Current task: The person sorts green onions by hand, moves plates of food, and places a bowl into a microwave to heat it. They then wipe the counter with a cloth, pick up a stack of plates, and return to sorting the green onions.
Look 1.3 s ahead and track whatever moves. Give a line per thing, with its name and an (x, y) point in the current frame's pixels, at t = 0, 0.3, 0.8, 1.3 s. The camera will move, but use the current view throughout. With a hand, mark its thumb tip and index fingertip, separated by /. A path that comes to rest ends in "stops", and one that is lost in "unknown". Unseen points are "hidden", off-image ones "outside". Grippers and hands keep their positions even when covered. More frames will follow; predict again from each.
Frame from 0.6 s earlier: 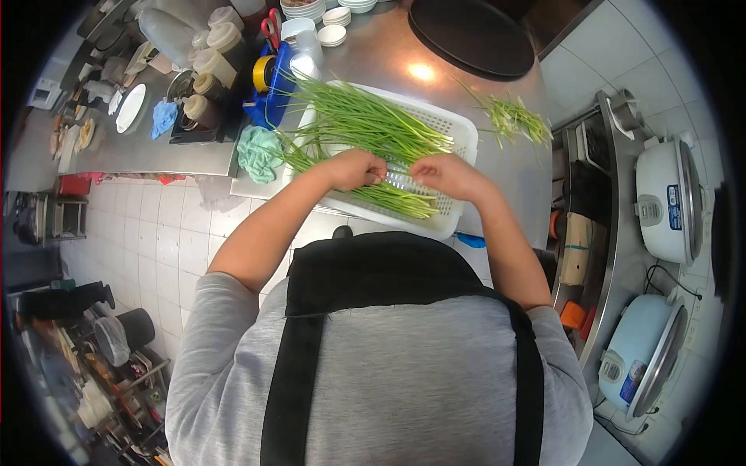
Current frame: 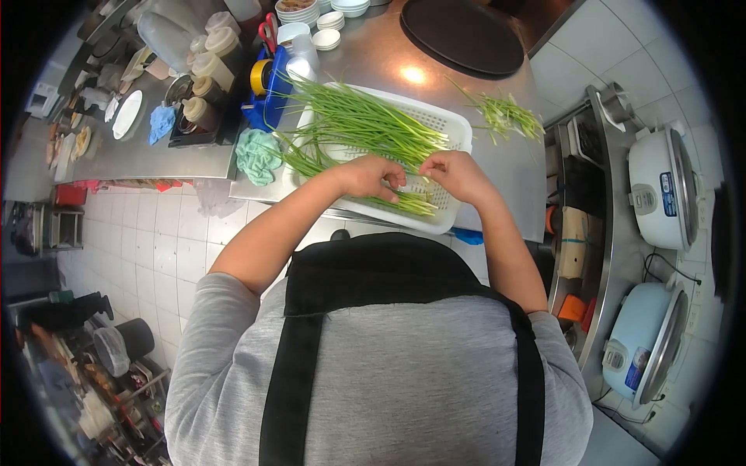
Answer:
green onion stalk: hidden (412, 167) (415, 147) (431, 134)
left hand: (393, 201)/(399, 187) (395, 198)/(398, 188) (410, 146)/(415, 156) (427, 134)/(425, 140)
right hand: (427, 176)/(425, 173) (429, 173)/(425, 169) (440, 144)/(439, 144) (441, 136)/(438, 136)

